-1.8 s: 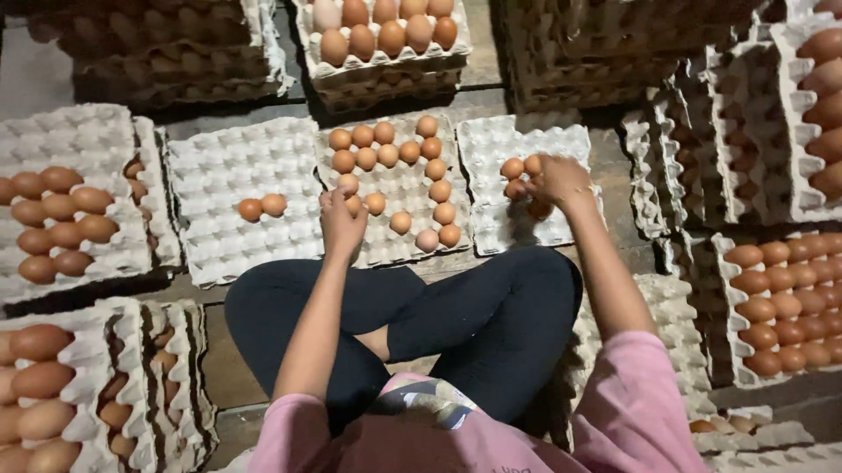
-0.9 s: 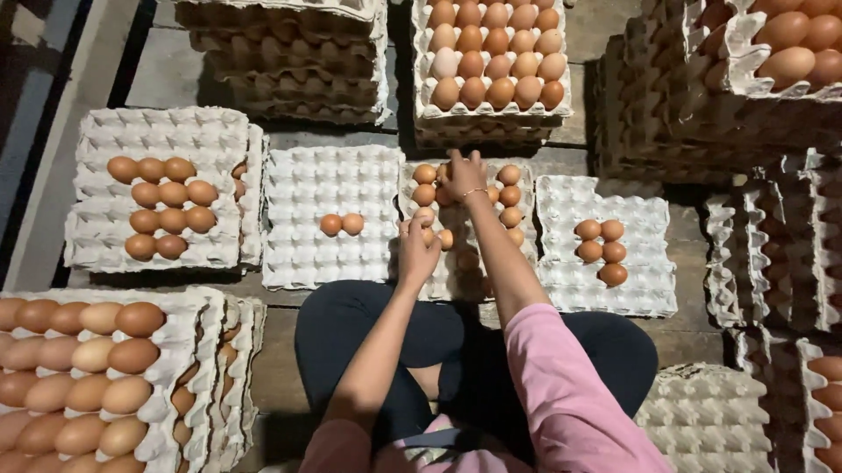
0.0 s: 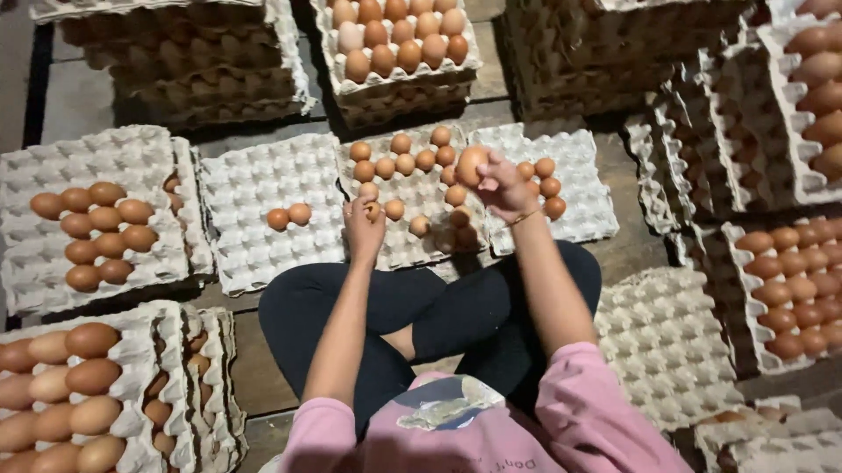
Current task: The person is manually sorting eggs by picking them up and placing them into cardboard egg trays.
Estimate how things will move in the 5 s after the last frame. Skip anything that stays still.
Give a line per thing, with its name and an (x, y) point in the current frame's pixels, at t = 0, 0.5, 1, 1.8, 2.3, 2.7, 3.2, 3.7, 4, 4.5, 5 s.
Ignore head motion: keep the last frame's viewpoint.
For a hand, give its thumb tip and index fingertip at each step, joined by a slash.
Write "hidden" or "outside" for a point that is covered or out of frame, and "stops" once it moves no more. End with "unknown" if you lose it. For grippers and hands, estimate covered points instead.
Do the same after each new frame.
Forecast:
brown egg: (472, 166) (544, 204) (531, 215) stops
brown egg: (425, 160) (425, 160) (425, 160) (425, 160) (417, 161) (426, 152) (503, 157) (504, 173) (504, 182) (504, 195) (504, 195)
left hand: (382, 210)/(371, 199) (383, 213)/(374, 200) (382, 217)/(374, 201) (380, 213)/(371, 200) (379, 212)/(372, 199) (379, 210)/(372, 197) (380, 211)/(373, 199) (383, 213)/(375, 201) (385, 211)/(377, 200) (389, 220)/(384, 205) (393, 221)/(388, 206)
right hand: (479, 170)/(475, 160) (538, 209)/(546, 191) (531, 228)/(534, 207) (433, 173)/(428, 149) (410, 175)/(424, 147) (427, 135)/(410, 133) (505, 169)/(504, 145) (499, 200)/(504, 187) (496, 195)/(500, 185) (399, 158)/(408, 143) (379, 151)/(392, 133)

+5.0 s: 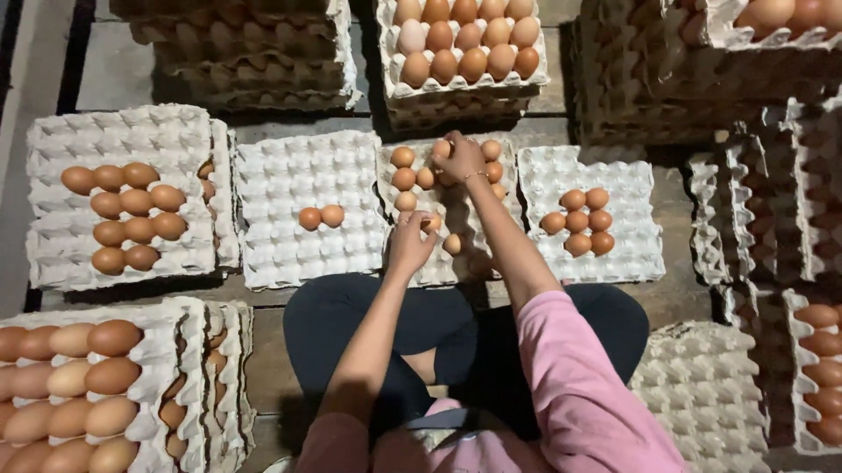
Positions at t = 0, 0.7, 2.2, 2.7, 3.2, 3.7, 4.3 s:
brown egg: (442, 150) (534, 219) (621, 217) (631, 220) stops
brown egg: (503, 260) (503, 260) (503, 260) (502, 253) (501, 244) (507, 226) (559, 221)
left hand: (436, 234)/(432, 217) (437, 231)/(433, 216) (450, 257)/(450, 230) (460, 255)/(466, 232) stops
right hand: (430, 157)/(445, 139) (543, 235)/(530, 199) (617, 225)/(624, 208) (501, 259)/(494, 254) (502, 255)/(490, 230) (514, 226)/(502, 204) (551, 237)/(566, 203)

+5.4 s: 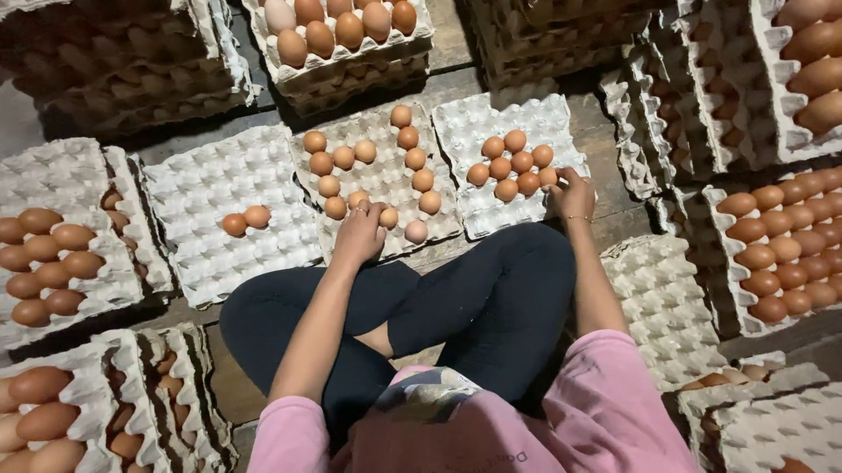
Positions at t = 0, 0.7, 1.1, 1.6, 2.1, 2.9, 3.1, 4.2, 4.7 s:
light brown egg: (422, 180) (422, 180) (418, 180) (407, 173) (411, 179) (415, 192) (411, 195) hidden hidden
light brown egg: (388, 217) (388, 217) (385, 216) (349, 189) (348, 187) (387, 200) (384, 203) (542, 124) (540, 132)
left hand: (383, 231)/(384, 207) (388, 232)/(381, 206) (389, 231)/(381, 208) (353, 195)/(342, 176) (346, 193)/(337, 172) (387, 207)/(364, 182) (367, 195)/(383, 198) (397, 206)/(391, 185) (397, 209)/(392, 187)
right hand: (546, 186)/(555, 169) (425, 183)/(432, 167) (409, 193)/(421, 171) (412, 180)/(400, 154) (415, 174)/(403, 160) (395, 203)/(388, 180) (391, 215)/(383, 184) (534, 126)/(550, 114) (539, 133)/(543, 121)

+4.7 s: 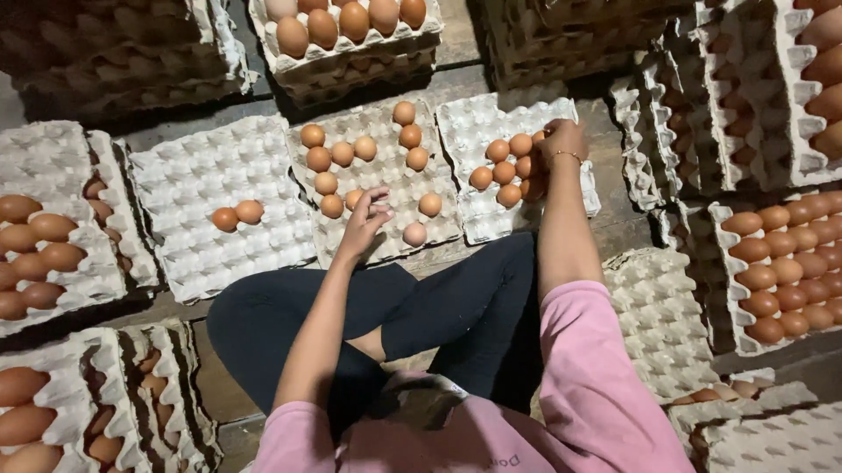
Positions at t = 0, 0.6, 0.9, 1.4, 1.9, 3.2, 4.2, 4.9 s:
light brown egg: hidden (483, 144) (463, 155) (448, 153) (461, 155) (471, 172) stops
pale pinkish egg: (414, 234) (414, 234) (414, 234) (414, 234) (414, 234) (409, 221) (386, 207) (446, 211)
left hand: (391, 214)/(387, 190) (390, 219)/(386, 194) (401, 234)/(401, 210) (406, 236)/(404, 214) (406, 234)/(403, 216) (417, 240)/(413, 202) (382, 208)/(384, 193) (396, 213)/(374, 185)
right hand: (540, 141)/(545, 128) (489, 145)/(484, 125) (464, 161)/(464, 135) (455, 152)/(447, 129) (463, 163)/(467, 138) (429, 175)/(423, 172) (396, 212)/(380, 173) (457, 178)/(469, 178)

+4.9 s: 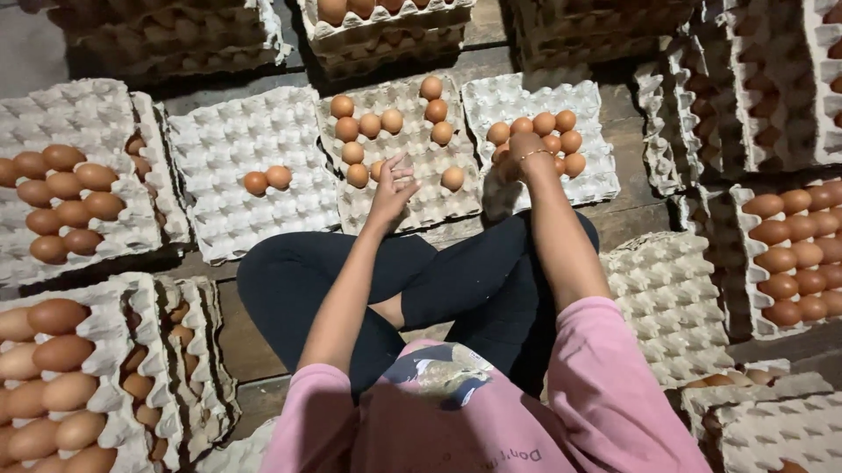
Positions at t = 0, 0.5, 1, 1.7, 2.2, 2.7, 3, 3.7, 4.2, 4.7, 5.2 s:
pale pinkish egg: (471, 173) (508, 178) stops
light brown egg: (453, 177) (453, 177) (449, 167) (441, 146) (452, 123) (430, 136) (497, 102) (512, 115) stops
brown egg: (357, 175) (357, 175) (357, 175) (356, 171) (354, 153) (377, 155) (375, 162) (375, 167) (379, 160) (394, 159) (427, 140)
left hand: (418, 183)/(398, 155) (408, 177)/(395, 159) (353, 179)/(339, 176) (368, 176)/(347, 172) (349, 156)/(357, 159) (364, 156)/(368, 142) (362, 161)/(370, 156) (362, 164)/(367, 155) (388, 171)/(366, 157) (383, 166)/(384, 156) (398, 178)/(388, 156)
right hand: (480, 147)/(491, 148) (497, 151)/(500, 145) (447, 190)/(446, 171) (445, 153)/(435, 133) (464, 111)/(444, 106) (435, 145)/(428, 115) (487, 106)/(501, 86) (506, 122)/(522, 108) (396, 149)/(401, 165) (402, 153)/(397, 149) (426, 142)/(433, 133)

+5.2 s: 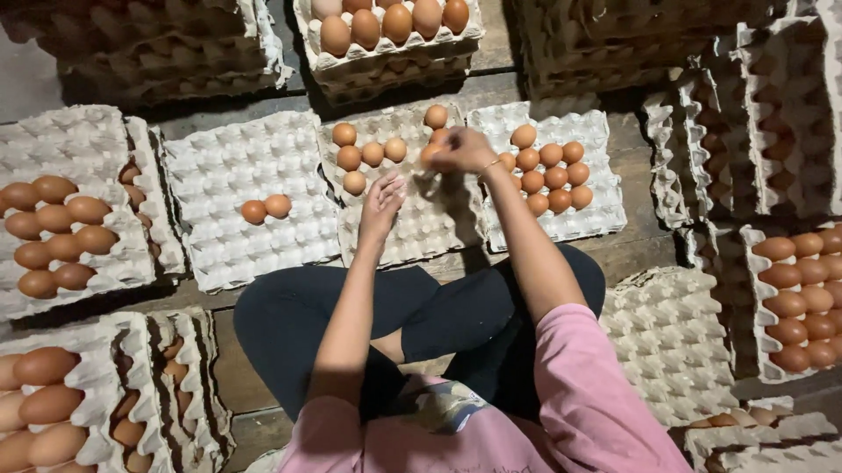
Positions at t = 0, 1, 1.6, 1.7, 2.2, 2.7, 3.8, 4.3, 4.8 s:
brown egg: (432, 155) hidden (500, 139) (500, 139) (500, 139) hidden hidden hidden hidden
dark brown egg: (438, 137) (438, 137) (438, 137) (431, 136) (425, 129) hidden (490, 118) stops
left hand: (402, 193)/(392, 170) (379, 194)/(369, 184) (393, 207)/(379, 190) (396, 215)/(384, 192) (398, 212)/(378, 188) (396, 196)/(380, 185) stops
right hand: (430, 158)/(438, 147) (465, 136)/(478, 116) (433, 150)/(437, 131) (431, 151)/(439, 130) (431, 134)/(426, 110) (498, 133)/(505, 126) (492, 116)/(500, 107) (526, 115)/(526, 118) (490, 137)/(500, 129)

